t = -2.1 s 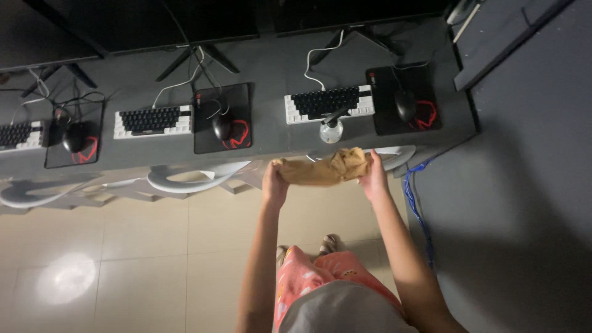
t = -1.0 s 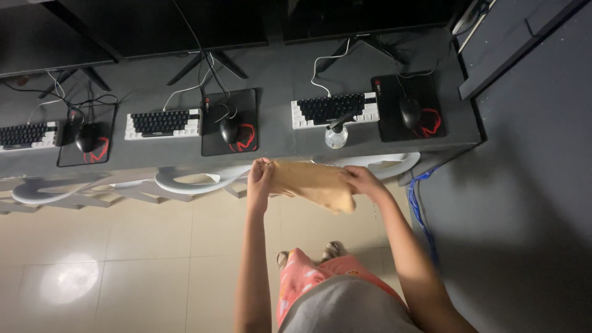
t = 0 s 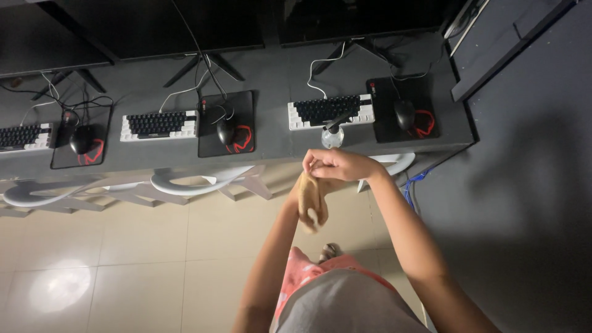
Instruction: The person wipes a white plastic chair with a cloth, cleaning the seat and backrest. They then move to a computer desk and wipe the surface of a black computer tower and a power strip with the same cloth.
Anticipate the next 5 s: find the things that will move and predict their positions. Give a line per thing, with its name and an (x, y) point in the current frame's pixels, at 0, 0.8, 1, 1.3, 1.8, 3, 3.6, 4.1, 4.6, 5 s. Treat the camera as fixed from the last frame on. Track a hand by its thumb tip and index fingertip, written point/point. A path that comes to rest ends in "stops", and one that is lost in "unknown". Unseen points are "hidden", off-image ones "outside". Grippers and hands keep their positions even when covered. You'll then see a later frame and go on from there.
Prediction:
tan cleaning cloth: (312, 202) (307, 172) (309, 173) (301, 176) (270, 170) (199, 257) (171, 299) (148, 314) (160, 302) (178, 288)
clear spray bottle with black nozzle: (333, 134) (333, 134) (333, 134) (333, 134) (329, 134) (228, 291) outside outside (197, 332) (204, 326)
left hand: (321, 171)/(326, 166) (298, 176)/(298, 154) (306, 175)/(303, 172) (291, 164)/(293, 161) (264, 170)/(259, 160) (176, 274)/(189, 254) (147, 313)/(156, 293) (123, 331)/(133, 308) (140, 310)/(143, 291) (161, 292)/(161, 276)
right hand: (312, 175)/(307, 173) (324, 170)/(321, 155) (324, 163)/(327, 158) (340, 147)/(344, 138) (317, 136)/(347, 117) (221, 276)/(220, 277) (197, 313)/(192, 310) (196, 318)/(194, 321) (189, 309)/(186, 305) (195, 303)/(190, 299)

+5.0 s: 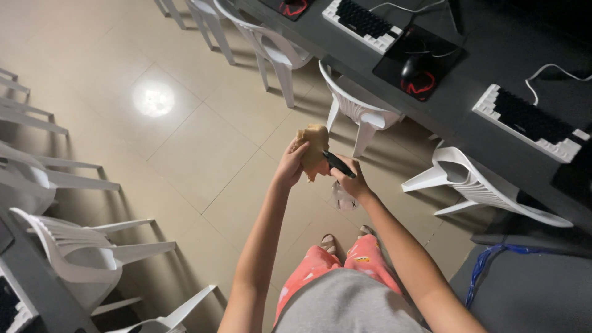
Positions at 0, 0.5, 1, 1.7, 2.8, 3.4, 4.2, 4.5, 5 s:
tan cleaning cloth: (314, 151) (370, 140) (434, 129) (441, 137) (428, 139) (386, 159) (401, 153) (417, 141) (445, 140)
clear spray bottle with black nozzle: (344, 187) (404, 175) (492, 147) (490, 99) (496, 104) stops
left hand: (306, 143)/(309, 133) (365, 129)/(368, 122) (432, 114)/(437, 110) (425, 116)/(434, 114) (420, 125)/(420, 118) (357, 143)/(359, 146) (406, 148)/(396, 135) (402, 143)/(394, 139) (417, 135)/(409, 133)
right hand: (334, 169)/(330, 163) (392, 154)/(388, 152) (463, 139)/(473, 127) (462, 104)/(488, 77) (432, 148)/(425, 132) (395, 140)/(394, 155) (404, 141)/(399, 139) (434, 121)/(436, 109) (458, 117)/(459, 112)

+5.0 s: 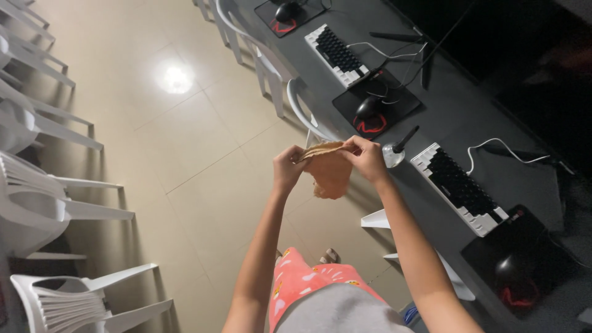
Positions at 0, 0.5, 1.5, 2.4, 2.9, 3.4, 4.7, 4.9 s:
tan cleaning cloth: (328, 168) (333, 157) (353, 162) (359, 166) (354, 169) (337, 182) (350, 186) (357, 191)
left hand: (310, 157)/(303, 154) (315, 149)/(312, 151) (329, 145)/(331, 140) (342, 150)/(349, 141) (329, 151)/(331, 150) (331, 170)/(346, 172) (331, 174)/(350, 170) (340, 175)/(358, 176)
right hand: (339, 149)/(341, 145) (359, 154)/(365, 149) (370, 145)/(382, 149) (361, 167)/(364, 155) (361, 151)/(357, 148) (344, 202)/(331, 192) (366, 187)/(362, 186) (371, 193)/(374, 203)

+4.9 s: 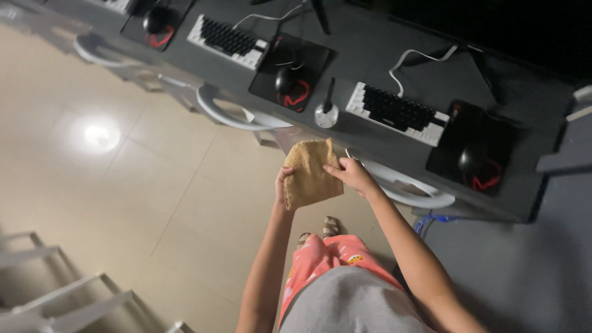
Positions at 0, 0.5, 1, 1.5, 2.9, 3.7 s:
tan cleaning cloth: (312, 173) (327, 176) (336, 185) (347, 191) (374, 174) (517, 95)
left hand: (289, 168)/(306, 159) (312, 173)/(317, 170) (324, 189)/(324, 170) (332, 192)/(338, 174) (376, 204)/(383, 179) (478, 128)/(485, 117)
right hand: (325, 168)/(333, 175) (345, 171)/(349, 170) (346, 197)/(352, 179) (362, 203)/(370, 196) (402, 183)/(374, 169) (546, 103)/(514, 79)

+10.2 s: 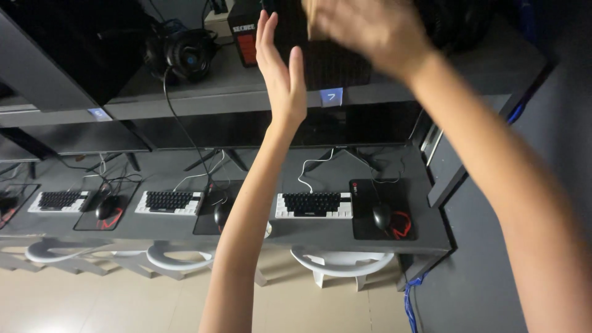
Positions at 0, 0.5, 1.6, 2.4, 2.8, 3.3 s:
tan cleaning cloth: (312, 17) hidden hidden outside (278, 35) outside
left hand: (294, 50)/(270, 19) (303, 49)/(277, 19) (248, 32)/(228, 2) (244, 32)/(229, 7) stops
right hand: (336, 23)/(305, 19) (354, 19)/outside unknown

